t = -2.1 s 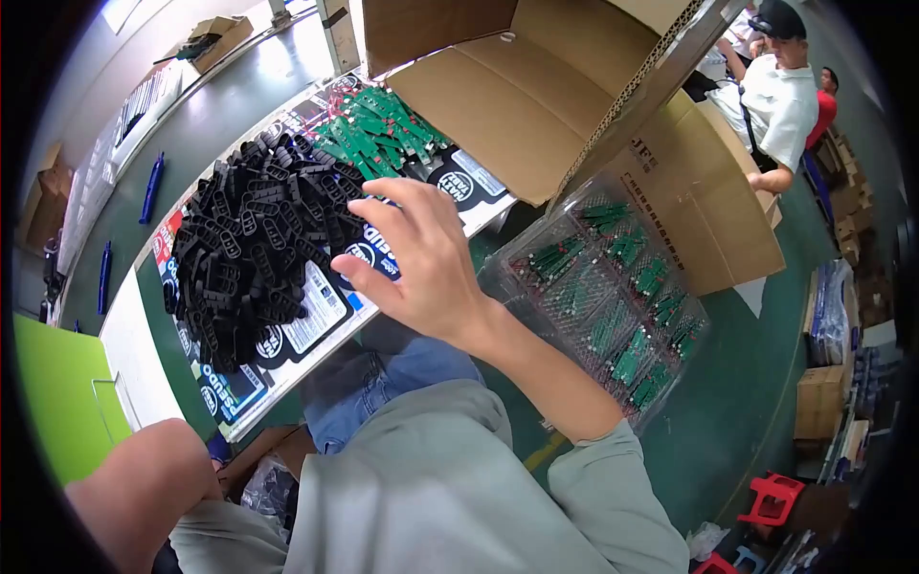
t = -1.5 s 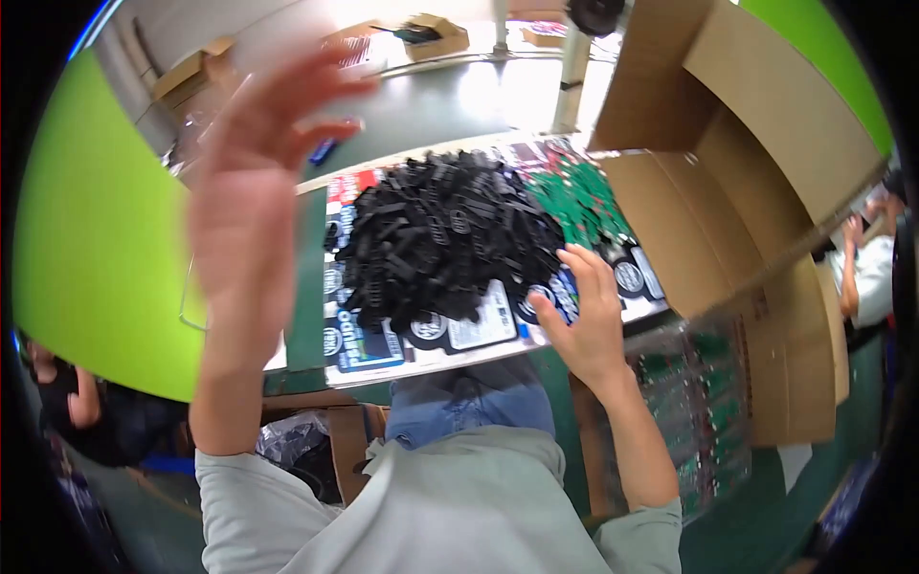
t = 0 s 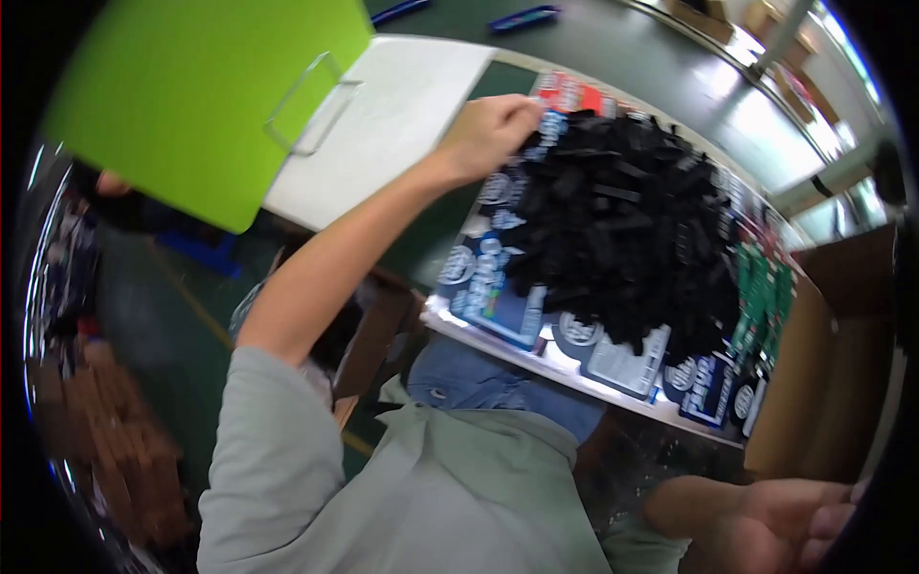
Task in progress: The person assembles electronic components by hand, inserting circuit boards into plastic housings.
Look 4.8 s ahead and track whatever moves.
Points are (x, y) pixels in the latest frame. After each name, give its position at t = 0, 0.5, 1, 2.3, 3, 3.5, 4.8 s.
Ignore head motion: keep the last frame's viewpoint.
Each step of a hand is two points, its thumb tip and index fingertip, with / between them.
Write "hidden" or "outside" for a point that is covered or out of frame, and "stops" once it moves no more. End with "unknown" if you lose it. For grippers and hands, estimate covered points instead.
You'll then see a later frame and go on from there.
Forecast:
bunch of green circuit boards: hidden hidden hidden hidden (659, 462) (658, 487) hidden
left hand: (537, 109)/(538, 113) (558, 82)/(564, 90) (526, 48)/(552, 65) (513, 74)/(535, 82) (547, 90)/(560, 100) (559, 91)/(573, 104) (524, 71)/(543, 74)

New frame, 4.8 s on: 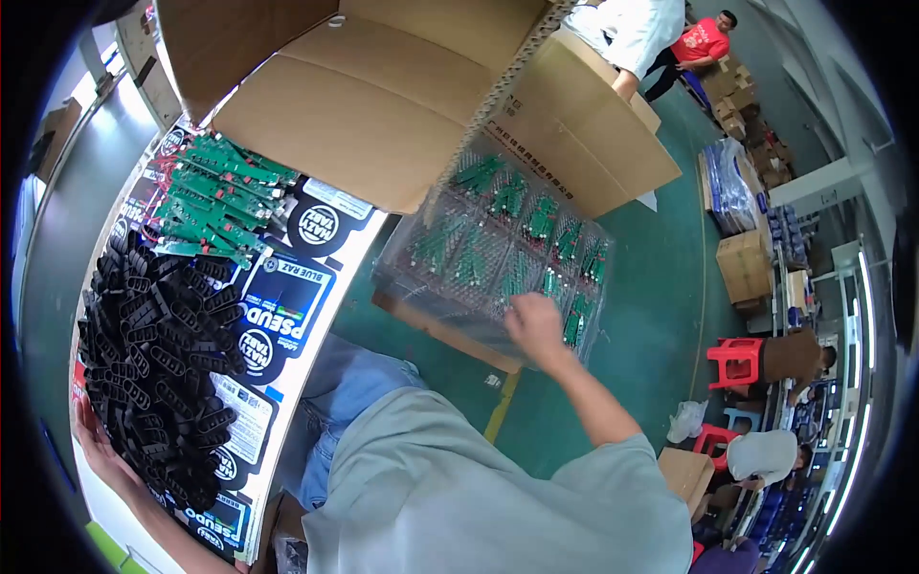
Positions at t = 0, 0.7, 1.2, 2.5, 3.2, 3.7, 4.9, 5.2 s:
bunch of green circuit boards: hidden (547, 317) (546, 309) (574, 324) (574, 331) (578, 334) (155, 221) (169, 208)
right hand: (511, 318)/(511, 306) (549, 316)/(540, 302) (551, 316)/(537, 301) (579, 332)/(574, 325) (576, 334)/(570, 328) (579, 338)/(576, 335) (206, 187)/(226, 144) (203, 176)/(226, 120)

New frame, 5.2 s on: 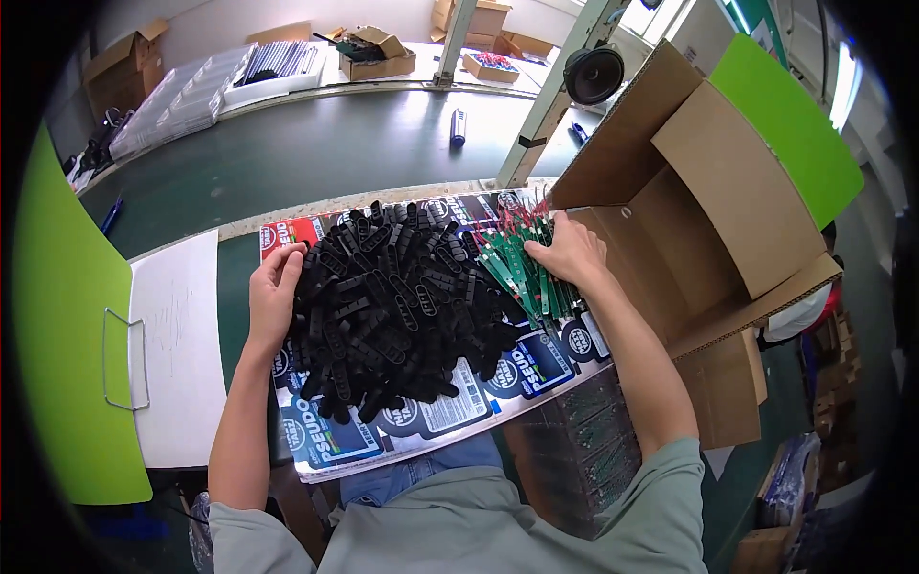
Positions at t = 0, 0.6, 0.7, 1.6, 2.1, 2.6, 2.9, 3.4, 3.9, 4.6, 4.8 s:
right hand: (532, 246)/(559, 226) (524, 272)/(563, 236) (531, 319)/(563, 287) (632, 388)/(637, 378) (627, 398)/(632, 386) (623, 390)/(619, 375) (623, 387)/(619, 376) (631, 391)/(628, 383) (639, 405)/(639, 404) (642, 406)/(638, 399) (641, 415)/(637, 405)

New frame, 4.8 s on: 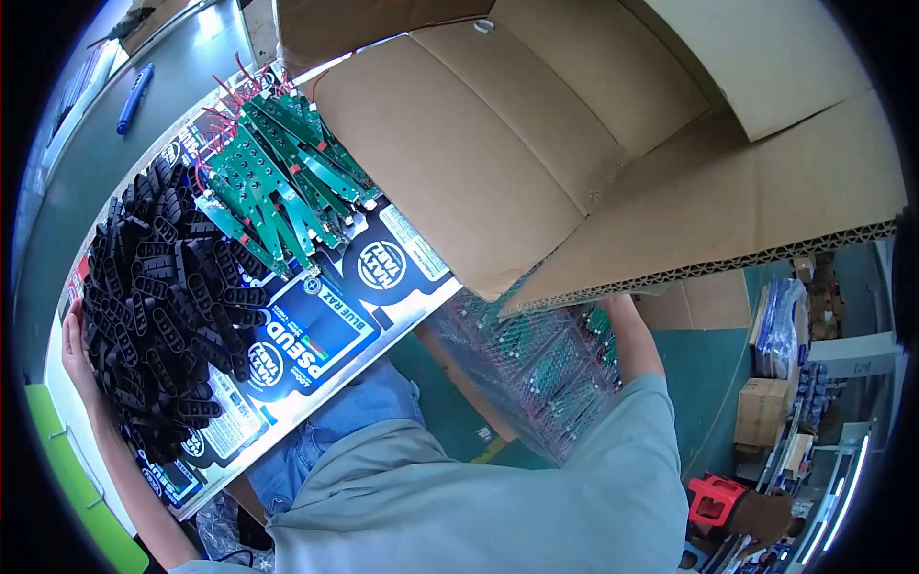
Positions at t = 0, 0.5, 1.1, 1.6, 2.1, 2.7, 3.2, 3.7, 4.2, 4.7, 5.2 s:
bunch of green circuit boards: hidden hidden (584, 283) (592, 293) (590, 315) (387, 400) (236, 155) (232, 176) (218, 179) hidden hidden
left hand: (67, 319)/(75, 300) (81, 317)/(87, 305) (79, 313)/(83, 300) (76, 313)/(85, 297) (73, 309)/(81, 291) (84, 308)/(93, 294) (88, 316)/(93, 304) (86, 315)/(92, 302) (87, 312)/(93, 299) (89, 306)/(94, 293) (87, 305)/(92, 291)
right hand: (588, 284)/(580, 271) (577, 287)/(572, 267) (585, 290)/(584, 269) (592, 303)/(598, 284) (586, 335)/(600, 313) (401, 433)/(406, 372) (234, 187)/(279, 153) (223, 195)/(242, 135) (220, 211)/(239, 160) (244, 191)/(257, 180) (244, 196)/(249, 186)

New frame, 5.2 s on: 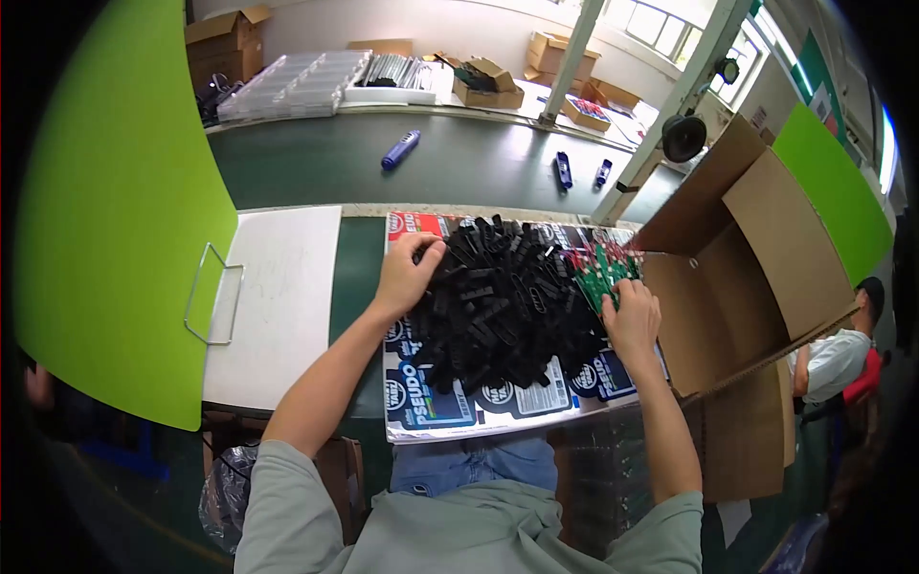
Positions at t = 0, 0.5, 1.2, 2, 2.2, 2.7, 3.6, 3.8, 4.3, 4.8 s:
blue plastic housing: (401, 148) (401, 148) (361, 159) (423, 260) (441, 266) (453, 263) (430, 267) (434, 259) (462, 255) (464, 255)
green circuit board with red wires: hidden hidden hidden hidden hidden hidden hidden hidden (600, 264) (473, 246)
black oval button insert: hidden (517, 260) (523, 266) (535, 244) (530, 235) (459, 241) (448, 251) (453, 246) (470, 238) (466, 239)
left hand: (439, 247)/(436, 242) (421, 236)/(428, 238) (375, 162)/(365, 142) (429, 254)/(442, 232) (438, 263)/(452, 240) (457, 265)/(458, 257) (443, 269)/(445, 264) (448, 263)/(451, 260) (465, 251)/(470, 251) (442, 247)/(461, 242)
right hand: (610, 296)/(618, 293) (511, 261)/(523, 255) (514, 265)/(525, 263) (534, 247)/(537, 240) (531, 240)/(534, 233) (471, 237)/(480, 233) (571, 262)/(580, 253) (600, 288)/(606, 277) (625, 250)/(630, 231) (500, 249)/(507, 225)

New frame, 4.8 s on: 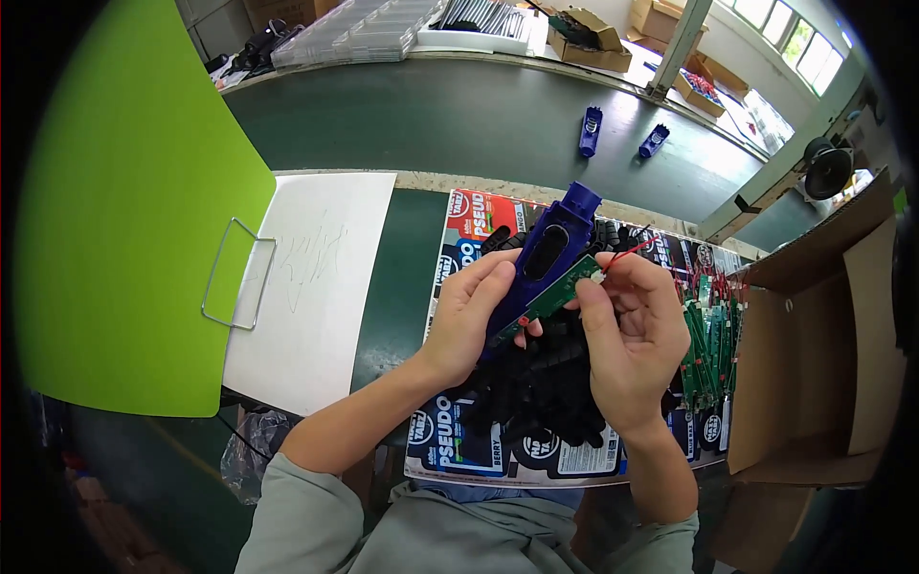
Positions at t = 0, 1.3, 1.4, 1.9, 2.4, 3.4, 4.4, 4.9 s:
blue plastic housing: (540, 261) (578, 271) (584, 273) (494, 164) (458, 118) (400, 125) stops
blue plastic housing: (590, 131) (590, 131) (590, 131) (590, 131) (590, 131) (512, 119) (571, 268) (566, 288)
green circuit board with red wires: (547, 300) (570, 274) (576, 275) (492, 155) (456, 118) (401, 124) stops
black oval button insert: hidden hidden hidden hidden (619, 318) (623, 306) (592, 280) (579, 291)
left hand: (508, 263)/(537, 253) (540, 301)/(551, 275) (541, 301)/(552, 275) (465, 177)/(473, 167) (434, 129)/(432, 125) (515, 146)/(503, 116) (572, 306)/(575, 272) (560, 307)/(565, 287)
right hand: (586, 290)/(603, 259) (570, 273)/(620, 234) (571, 274)/(618, 234) (616, 300)/(617, 292) (611, 325)/(618, 312) (621, 315)/(627, 300) (608, 281)/(626, 274) (647, 312)/(673, 284)

